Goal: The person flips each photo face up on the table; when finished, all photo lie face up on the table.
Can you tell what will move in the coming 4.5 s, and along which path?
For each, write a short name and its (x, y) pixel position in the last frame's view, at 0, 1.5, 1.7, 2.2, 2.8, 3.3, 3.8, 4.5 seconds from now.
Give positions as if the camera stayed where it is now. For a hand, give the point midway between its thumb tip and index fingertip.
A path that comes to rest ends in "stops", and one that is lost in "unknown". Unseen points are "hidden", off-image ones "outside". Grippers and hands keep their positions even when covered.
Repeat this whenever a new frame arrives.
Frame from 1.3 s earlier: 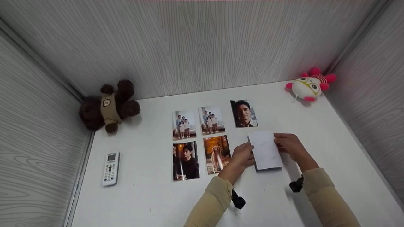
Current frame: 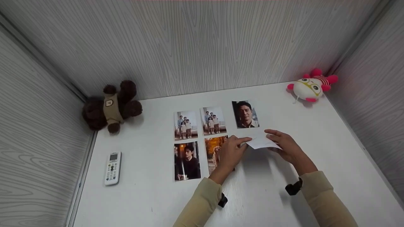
portrait photo of a man: (262, 140) (254, 145) (255, 144) (258, 138) (254, 141) (253, 132) (250, 134) (257, 147)
right hand: (263, 129) (258, 130) (260, 130) (263, 129) (266, 131) (264, 135) (264, 138) (264, 141)

